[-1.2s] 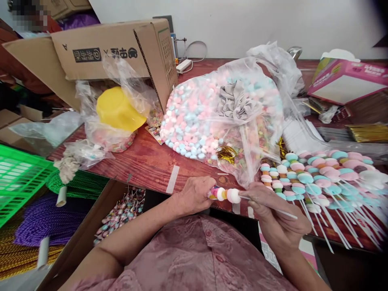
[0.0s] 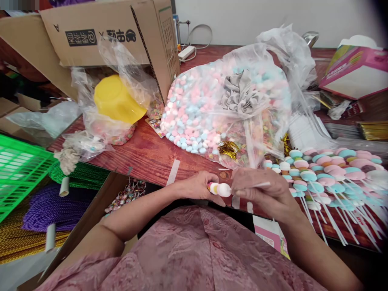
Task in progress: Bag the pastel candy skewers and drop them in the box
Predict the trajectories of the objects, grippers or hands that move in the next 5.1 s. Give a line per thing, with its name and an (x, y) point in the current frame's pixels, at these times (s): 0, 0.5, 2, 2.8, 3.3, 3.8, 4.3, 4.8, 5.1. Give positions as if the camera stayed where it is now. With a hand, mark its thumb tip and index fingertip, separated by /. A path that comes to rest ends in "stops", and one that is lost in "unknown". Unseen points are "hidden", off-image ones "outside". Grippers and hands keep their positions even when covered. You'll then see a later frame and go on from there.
pink and white candy skewer: (222, 190) (218, 187) (211, 180) (213, 185) (205, 198) (200, 195) (199, 188) (197, 182) (189, 180)
clear printed candy bag: (212, 187) (216, 189) (210, 181) (212, 194) (198, 202) (194, 197) (194, 192) (193, 187) (185, 186)
left hand: (227, 210)/(215, 194) (228, 201)/(222, 195) (220, 167)/(214, 179) (221, 176)/(218, 185) (225, 197)/(211, 200) (211, 187)/(208, 195) (207, 194)/(205, 201) (204, 172)/(204, 181) (195, 170)/(196, 179)
right hand: (238, 190)/(234, 195) (221, 186)/(216, 190) (230, 166)/(232, 147) (224, 166)/(220, 165) (224, 187)/(219, 190) (221, 189)/(209, 183) (212, 187)/(214, 199) (230, 137)/(227, 141) (224, 136)/(219, 137)

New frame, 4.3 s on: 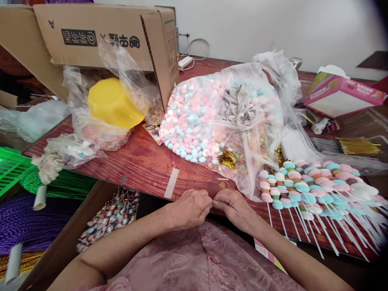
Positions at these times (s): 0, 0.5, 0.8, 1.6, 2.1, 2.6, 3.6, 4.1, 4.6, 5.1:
pink and white candy skewer: (201, 201) (199, 194) (190, 192) (205, 199) (213, 211) (211, 208) (205, 206) (204, 206) (208, 206) (190, 232)
clear printed candy bag: (196, 205) (196, 199) (186, 199) (201, 206) (207, 216) (206, 213) (201, 212) (200, 213) (208, 207) (185, 230)
gold twist tie: hidden hidden hidden (215, 190) (224, 203) (225, 202) (209, 189) (208, 189) (213, 192) (215, 227)
left hand: (209, 206)/(206, 214) (208, 184)/(206, 193) (197, 182)/(197, 190) (216, 190)/(214, 194) (228, 205)/(225, 206) (224, 197)/(220, 203) (214, 195)/(210, 202) (214, 195)/(208, 202) (218, 200)/(209, 211) (211, 241)/(209, 237)
right hand: (214, 199)/(216, 211) (230, 148)/(227, 151) (223, 145)/(218, 147) (220, 189)/(219, 192) (232, 206)/(227, 212) (232, 205)/(230, 201) (216, 195)/(210, 191) (214, 199)/(210, 191) (213, 203)/(217, 208) (227, 246)/(209, 241)

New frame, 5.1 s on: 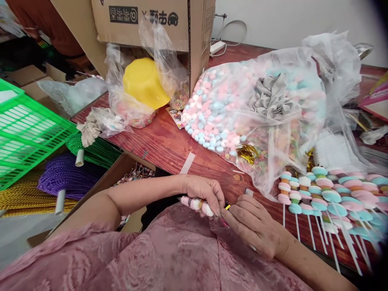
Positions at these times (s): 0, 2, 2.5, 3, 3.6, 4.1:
pink and white candy skewer: (202, 207) (158, 182) hidden hidden hidden hidden
clear printed candy bag: (198, 205) (158, 182) hidden hidden hidden hidden
stack of printed candy bags: hidden hidden (176, 122) (177, 127) (174, 124) (186, 161)
left hand: (221, 219)/(220, 216) (160, 188)/(163, 186) (170, 128)/(177, 125) (170, 129)/(174, 128) (167, 131)/(170, 126) (191, 169)/(192, 161)
right hand: (238, 226)/(219, 218) (170, 181)/(162, 175) unknown

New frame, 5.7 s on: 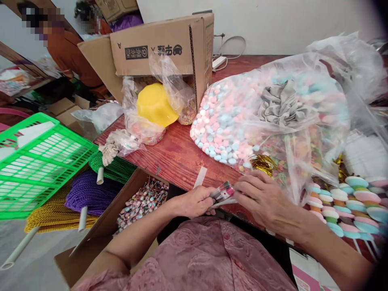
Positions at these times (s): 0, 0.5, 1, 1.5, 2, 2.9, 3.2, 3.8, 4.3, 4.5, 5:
stack of printed candy bags: (222, 195) (279, 192) (250, 200) (256, 198) (260, 195) (252, 191) (251, 186) (251, 188) (249, 188) (251, 186) (249, 183)
left hand: (216, 202)/(218, 208) (179, 139)/(183, 135) (196, 146)/(197, 133) (242, 193)/(246, 194) (251, 190)/(252, 192) (240, 194)/(244, 189) (243, 191)/(245, 187) (259, 210)/(263, 202) (250, 210)/(234, 208) (255, 203)/(254, 198) (250, 188)/(253, 190)
right hand: (236, 198)/(230, 201) (297, 208)/(296, 205) (280, 216)/(266, 209) (283, 218)/(277, 210) (275, 212)/(273, 204) (280, 203)/(275, 190) (305, 198)/(297, 193) (316, 230)/(314, 219) (300, 224)/(299, 217) (304, 227)/(299, 217) (304, 231)/(294, 216)

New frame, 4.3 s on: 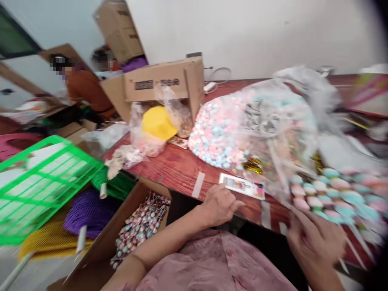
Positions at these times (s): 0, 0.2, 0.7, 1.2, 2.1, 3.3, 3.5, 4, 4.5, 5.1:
stack of printed candy bags: (241, 186) (243, 184) (242, 182) (248, 187) (250, 187) (244, 189) (247, 189) (248, 180) stops
blue, pink and green candy skewer: hidden hidden hidden hidden hidden hidden (306, 199) (289, 189) (289, 191) (296, 188)
left hand: (243, 204)/(231, 206) (248, 199)/(247, 195) (243, 187)/(247, 190) (245, 184)/(243, 189) (244, 188)/(245, 193) (243, 189)/(244, 193) (244, 189)/(243, 190) (246, 184)/(243, 186) (243, 184)/(243, 187) (239, 183)/(236, 186)
right hand: (291, 217)/(288, 209) (294, 218)/(288, 209) (295, 221)/(283, 209) (289, 220)/(277, 208) (384, 230)/(362, 228) unknown

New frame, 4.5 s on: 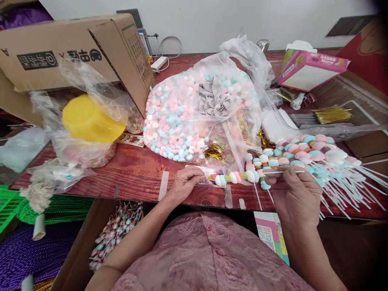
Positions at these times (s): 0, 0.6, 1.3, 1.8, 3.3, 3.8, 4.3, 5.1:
blue, pink and green candy skewer: (241, 177) (246, 173) (247, 186) (231, 186) (208, 189) (212, 183) (213, 183) (214, 194)
clear printed candy bag: (210, 174) (207, 176) (209, 180) (212, 187) (209, 192) (208, 187) (209, 187) (209, 195)
left hand: (205, 178)/(205, 180) (201, 177)/(200, 179) (206, 181)/(204, 182) (207, 185)/(206, 186) (226, 202)/(222, 191) (220, 196)/(216, 184) (219, 199)/(217, 186) (226, 214)/(221, 198)
right hand: (284, 171)/(281, 172) (297, 180)/(300, 183) (297, 192)/(299, 192) (268, 177)/(268, 175) (220, 174)/(222, 184) (224, 170)/(230, 184) (225, 166)/(232, 180) (240, 173)/(238, 178)

